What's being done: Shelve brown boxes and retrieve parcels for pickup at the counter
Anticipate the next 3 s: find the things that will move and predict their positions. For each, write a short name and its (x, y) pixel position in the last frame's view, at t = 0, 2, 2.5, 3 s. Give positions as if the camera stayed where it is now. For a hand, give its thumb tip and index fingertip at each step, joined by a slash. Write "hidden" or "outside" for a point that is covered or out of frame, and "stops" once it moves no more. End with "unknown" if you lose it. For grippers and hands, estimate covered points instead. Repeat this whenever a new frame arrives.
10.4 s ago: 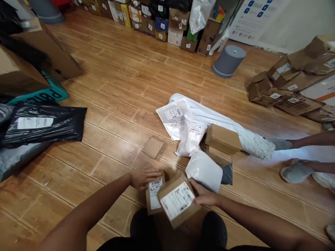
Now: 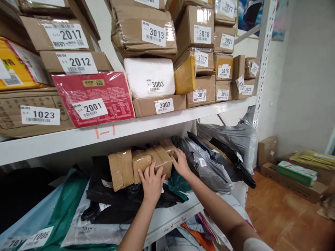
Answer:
bunch of small brown cardboard boxes: (142, 165) (237, 157) stops
brown box labeled 3025: (246, 89) (249, 89) (257, 87) (261, 90)
brown box labeled 3026: (251, 68) (255, 67) (268, 65) (275, 66)
right hand: (174, 158)/(175, 151) (257, 78)/(283, 55) (265, 83)/(293, 61) (269, 84)/(284, 72)

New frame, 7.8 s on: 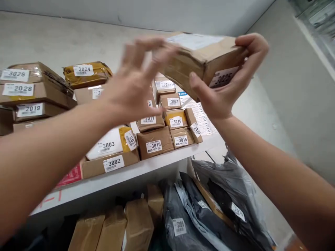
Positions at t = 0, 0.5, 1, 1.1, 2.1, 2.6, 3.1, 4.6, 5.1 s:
brown box labeled 3025: (203, 61) (188, 31) (132, 27) (124, 27) (129, 56) (132, 63) (133, 71) (127, 71) (127, 71)
right hand: (194, 75)/(235, 47) (172, 21)/outside (175, 90)/(181, 65) (167, 94)/(172, 74) (122, 90)/(142, 73) (122, 90)/(140, 73) (124, 88)/(141, 74) (135, 125)/(152, 102) (135, 124)/(153, 102)

